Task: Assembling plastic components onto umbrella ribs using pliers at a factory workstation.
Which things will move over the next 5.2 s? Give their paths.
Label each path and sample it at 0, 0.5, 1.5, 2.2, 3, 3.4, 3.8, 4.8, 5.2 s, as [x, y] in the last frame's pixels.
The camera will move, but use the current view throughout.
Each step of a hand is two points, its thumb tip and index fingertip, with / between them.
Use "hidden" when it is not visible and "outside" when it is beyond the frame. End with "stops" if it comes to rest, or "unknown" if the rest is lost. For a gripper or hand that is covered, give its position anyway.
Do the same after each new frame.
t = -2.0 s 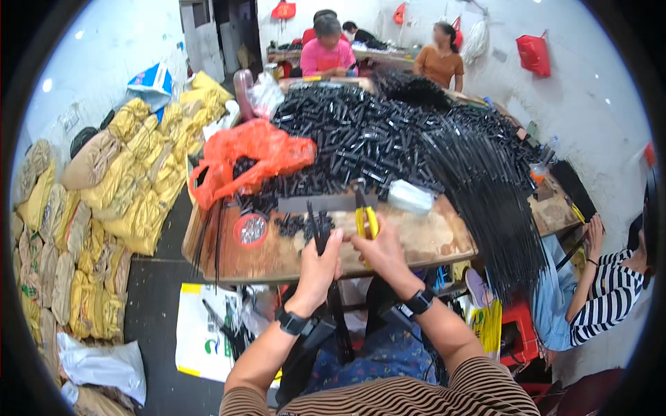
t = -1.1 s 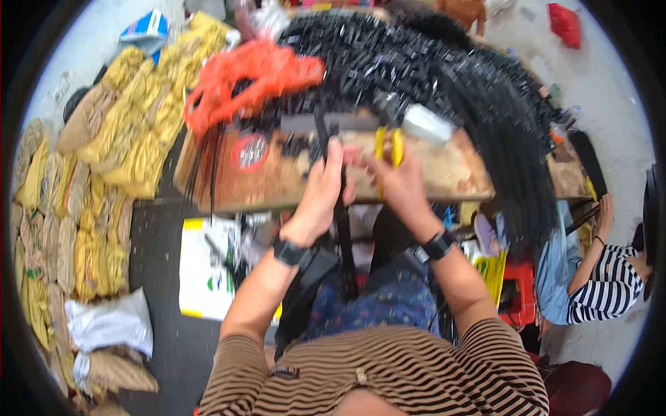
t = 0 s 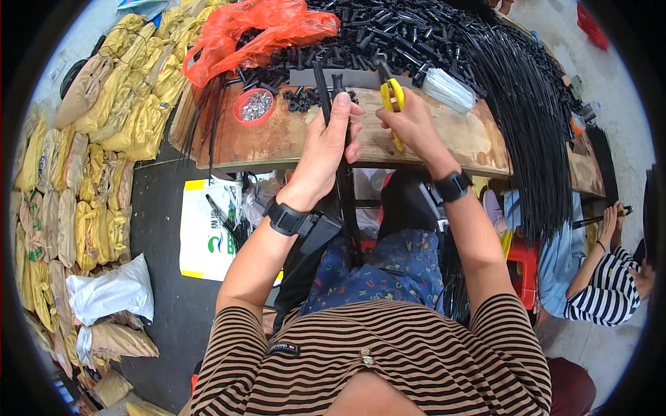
yellow-handled pliers: [391, 94] [392, 99] [399, 152] [398, 151] [407, 122] [376, 96] [359, 100] [387, 95] [387, 99]
bundle of black umbrella ribs: [342, 172] [331, 173] [340, 170] [338, 170] [328, 172] [323, 173] [325, 174] [342, 167] [343, 170]
left hand: [343, 95]/[361, 117] [326, 96]/[349, 121] [344, 99]/[365, 127] [345, 102]/[364, 128] [326, 100]/[344, 125] [319, 100]/[338, 126] [319, 99]/[340, 125] [345, 96]/[364, 111] [341, 93]/[364, 108]
right hand: [381, 112]/[388, 104] [381, 105]/[382, 108] [405, 154]/[389, 152] [405, 158]/[392, 153] [401, 147]/[398, 140] [377, 112]/[383, 101] [371, 112]/[370, 101] [374, 114]/[385, 95] [379, 114]/[388, 89]

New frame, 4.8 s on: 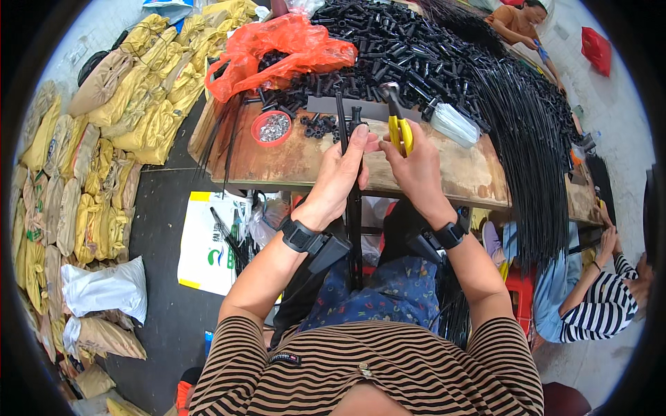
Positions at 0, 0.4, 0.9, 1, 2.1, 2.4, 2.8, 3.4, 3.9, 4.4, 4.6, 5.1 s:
yellow-handled pliers: [399, 127] [398, 131] [400, 136] [399, 136] [400, 138] [389, 138] [399, 178] [396, 182] [393, 180] [398, 174] [394, 173] [452, 172]
bundle of black umbrella ribs: [353, 192] [353, 194] [356, 195] [356, 195] [353, 198] [351, 198] [341, 196] [346, 200] [342, 201] [341, 200] [335, 202] [292, 230]
left hand: [361, 126]/[376, 141] [358, 122]/[376, 137] [362, 125]/[380, 143] [362, 124]/[379, 142] [362, 126]/[378, 150] [358, 123]/[382, 150] [340, 123]/[363, 153] [350, 127]/[362, 155] [342, 125]/[359, 153] [344, 126]/[359, 153] [334, 128]/[356, 152] [268, 175]/[281, 180]
right hand: [385, 144]/[396, 126] [389, 144]/[399, 121] [377, 148]/[373, 135] [377, 148]/[373, 136] [372, 153]/[382, 136] [371, 154]/[383, 132] [401, 176]/[394, 185] [401, 176]/[390, 183] [395, 183]/[385, 179] [395, 184]/[396, 182] [394, 184]/[396, 178] [405, 213]/[406, 198]

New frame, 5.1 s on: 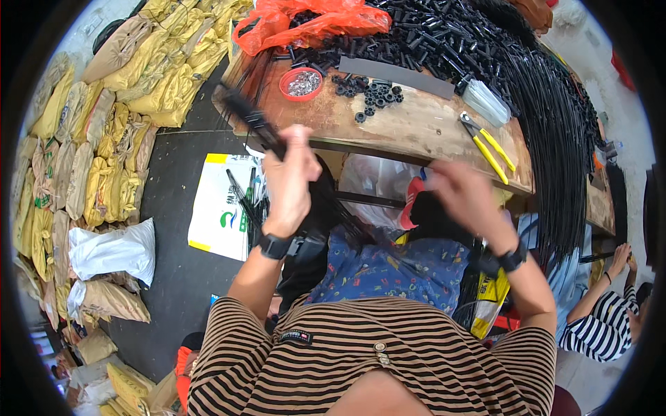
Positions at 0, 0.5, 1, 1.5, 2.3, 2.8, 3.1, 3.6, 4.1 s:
bundle of black umbrella ribs: [317, 187] [256, 206] [302, 198] [475, 183] [405, 140] [413, 142] [414, 141] [411, 151] [427, 152]
left hand: [298, 127]/[310, 134] [169, 134]/[179, 137] [166, 132]/[172, 137] [400, 182]/[418, 213] [414, 45]/[424, 48] [424, 65]/[412, 43] [420, 62]/[414, 45] [438, 60]/[426, 42] outside/[144, 95]
right hand: [434, 183]/[437, 168] [375, 269]/[379, 251] [372, 273]/[361, 226] [523, 162]/[510, 168] [428, 64]/[424, 76] [440, 67]/[432, 74] [440, 67]/[428, 70] [448, 57]/[432, 58] [477, 66]/[466, 77]

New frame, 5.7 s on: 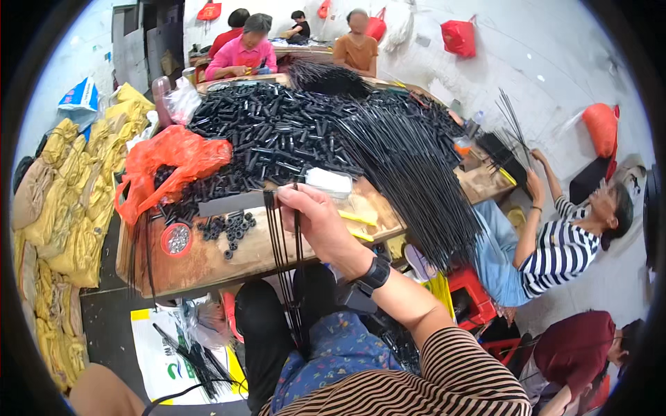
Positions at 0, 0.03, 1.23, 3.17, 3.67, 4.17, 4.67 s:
bundle of black umbrella ribs: [287, 268] [290, 262] [309, 249] [309, 251] [309, 247] [304, 258] [311, 252]
right hand: [289, 188]/[283, 198] [291, 187]/[285, 197] [325, 180]/[321, 195] [321, 178]/[315, 188] [322, 181]/[318, 189] [308, 188]/[300, 197] [324, 190]/[313, 200]

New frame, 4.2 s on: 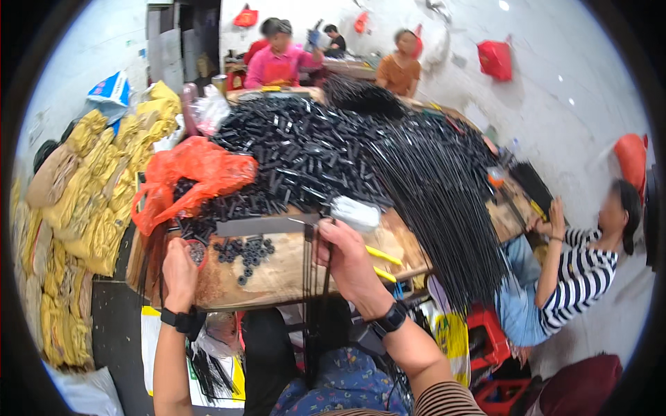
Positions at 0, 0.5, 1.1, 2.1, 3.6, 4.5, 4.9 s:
bundle of black umbrella ribs: [314, 296] [323, 290] [334, 288] [306, 300] [284, 309] [280, 310] [277, 313]
small black plastic ring cap: [241, 280] [241, 280] [246, 278] [259, 224] [270, 234] [262, 231] [261, 235]
left hand: [186, 247]/[184, 247] [191, 254]/[189, 245] [253, 278]/[243, 268] [256, 218]/[272, 202] [262, 236]/[280, 216] [257, 233]/[267, 216] [254, 239]/[267, 212]
right hand: [325, 224]/[317, 232] [342, 227]/[330, 235] [355, 214]/[346, 221] [318, 216]/[305, 221] [278, 247]/[280, 249] [279, 257]/[272, 256] [272, 259]/[269, 259]

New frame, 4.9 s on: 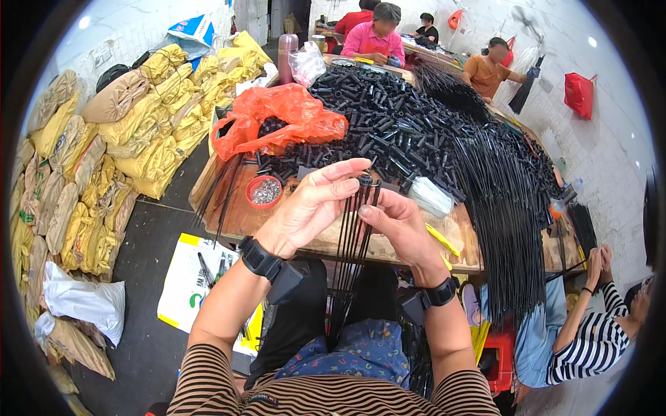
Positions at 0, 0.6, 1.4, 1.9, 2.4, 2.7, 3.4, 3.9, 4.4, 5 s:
bundle of black umbrella ribs: [349, 262] [347, 263] [340, 263] [339, 262] [331, 259] stops
small black plastic ring cap: [364, 180] [361, 176] [351, 177] [351, 178] [337, 167] [335, 167] [341, 170] [337, 166] [336, 169] [345, 168]
left hand: [351, 183]/[366, 163] [363, 192]/[366, 176] [357, 189]/[364, 182] [358, 192]/[365, 178] [342, 176]/[350, 162] [345, 175]/[350, 158] [351, 183]/[354, 165] [345, 175]/[353, 156] [348, 182]/[348, 157] [339, 189]/[346, 151]
right hand: [361, 208]/[356, 208] [359, 203]/[352, 202] [350, 209]/[350, 218] [348, 202]/[352, 217] [341, 204]/[351, 217] [359, 190]/[360, 189] [369, 181]/[359, 187] [347, 218]/[347, 219] [339, 224]/[338, 222] [357, 196]/[358, 168]

